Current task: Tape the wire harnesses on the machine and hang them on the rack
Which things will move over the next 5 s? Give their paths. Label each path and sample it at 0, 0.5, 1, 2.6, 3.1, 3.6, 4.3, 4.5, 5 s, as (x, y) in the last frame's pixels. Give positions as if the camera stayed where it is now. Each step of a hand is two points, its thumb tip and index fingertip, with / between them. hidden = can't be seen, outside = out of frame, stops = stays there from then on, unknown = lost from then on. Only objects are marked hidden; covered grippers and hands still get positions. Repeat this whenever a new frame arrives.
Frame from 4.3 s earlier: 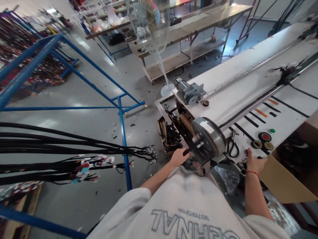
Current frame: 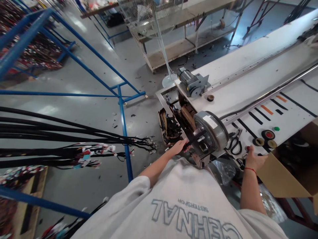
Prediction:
black taped wire harness: (194, 139) (228, 118) (228, 118) (192, 141) (192, 140) (226, 121) (233, 119) (236, 118) (245, 115)
left hand: (189, 138)/(188, 149) (193, 146)/(180, 123) (199, 155)/(188, 128) (177, 156)/(175, 158) (181, 149)/(181, 151) (191, 144)/(189, 145) (194, 140)/(192, 146) unknown

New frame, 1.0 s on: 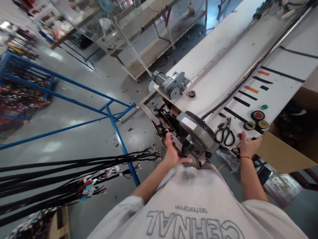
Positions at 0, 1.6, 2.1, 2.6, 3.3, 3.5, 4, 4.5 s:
black taped wire harness: (211, 112) (185, 142) (183, 143) (211, 114) (217, 110) (220, 108) (227, 103) (230, 98)
left hand: (190, 158)/(171, 134) (174, 162)/(173, 163) (173, 155)/(174, 156) (182, 147)/(182, 148) (184, 142)/(184, 148) unknown

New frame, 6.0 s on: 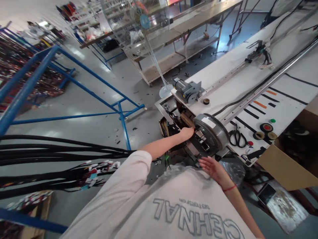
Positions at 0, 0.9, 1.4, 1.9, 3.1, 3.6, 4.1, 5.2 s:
black taped wire harness: (231, 105) (208, 113) (185, 149) (174, 141) (186, 142) (164, 166) (117, 219) (117, 219)
grey sliding harness clamp: (306, 37) (306, 37) (306, 37) (306, 37) (238, 104) (250, 95) stops
left hand: (191, 133)/(191, 133) (177, 145)/(184, 139) (148, 170)/(150, 170) (186, 140)/(186, 148) (185, 140)/(185, 151) unknown
right hand: (209, 157)/(206, 159) (192, 138)/(190, 138) (193, 130)/(194, 142) (191, 135)/(186, 137) (237, 97)/(239, 102) unknown

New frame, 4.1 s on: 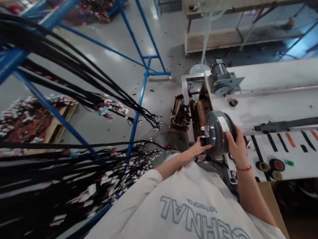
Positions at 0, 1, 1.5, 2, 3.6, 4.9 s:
left hand: (209, 145)/(203, 136) (210, 151)/(210, 148) (211, 147)/(211, 146) unknown
right hand: (226, 132)/(231, 124) (238, 150)/(239, 145) (231, 121)/(232, 135) (233, 124)/(233, 136) (234, 130)/(232, 140) (234, 130)/(231, 143)

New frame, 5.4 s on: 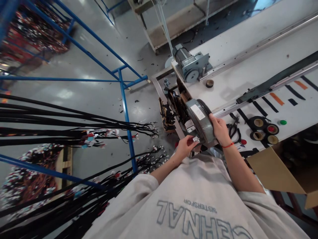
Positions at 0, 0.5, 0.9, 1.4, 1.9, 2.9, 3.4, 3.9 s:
left hand: (198, 141)/(195, 140) (198, 139)/(195, 141) (196, 138)/(194, 140) (197, 139)/(194, 137) (197, 140)/(195, 138) (199, 141)/(194, 140) (197, 142)/(194, 138) (189, 152)/(190, 142)
right hand: (210, 114)/(214, 126) (210, 113)/(213, 126) (208, 148)/(209, 150) (197, 137)/(202, 143) (197, 137)/(201, 141) (219, 135)/(220, 130) unknown

